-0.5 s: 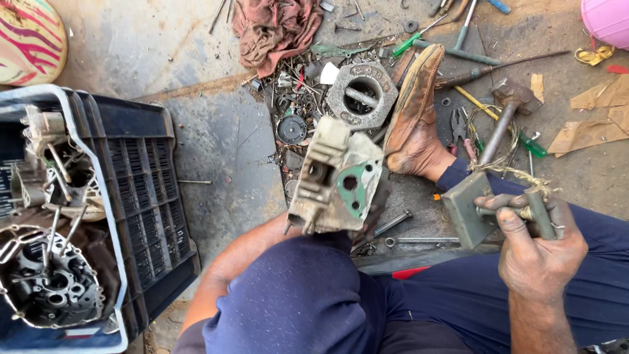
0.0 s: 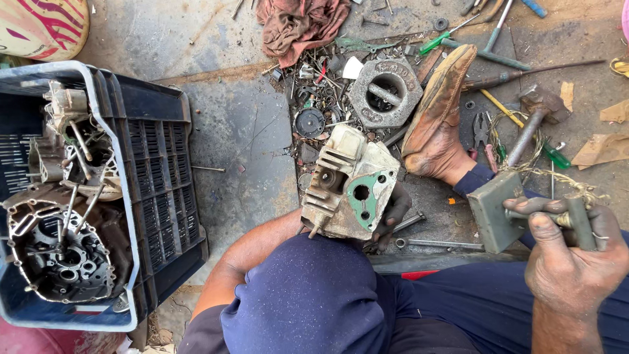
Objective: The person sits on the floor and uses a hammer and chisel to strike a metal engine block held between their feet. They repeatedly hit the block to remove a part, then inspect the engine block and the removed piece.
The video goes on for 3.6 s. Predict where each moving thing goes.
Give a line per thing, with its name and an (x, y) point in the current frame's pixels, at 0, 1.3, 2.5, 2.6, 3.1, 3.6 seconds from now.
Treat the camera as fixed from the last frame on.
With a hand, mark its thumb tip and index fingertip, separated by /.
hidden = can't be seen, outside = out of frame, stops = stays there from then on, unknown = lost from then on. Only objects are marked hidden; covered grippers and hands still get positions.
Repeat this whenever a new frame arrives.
grey metal cylinder head with green gasket: (350, 183) (332, 150) (354, 155) (354, 160) (365, 176) (378, 133)
dark green metal tool with square plate and handle: (526, 215) (615, 225) (607, 220) stops
left hand: (349, 183)/(386, 220) (317, 164)/(322, 149) (341, 166)/(344, 160) (340, 173)/(343, 162) (350, 180)/(356, 166) (368, 150)/(374, 144)
right hand: (537, 209)/(546, 211) (601, 198)/(624, 192) (602, 205)/(626, 197) (602, 205)/(627, 198) (606, 205)/outside (601, 201)/outside

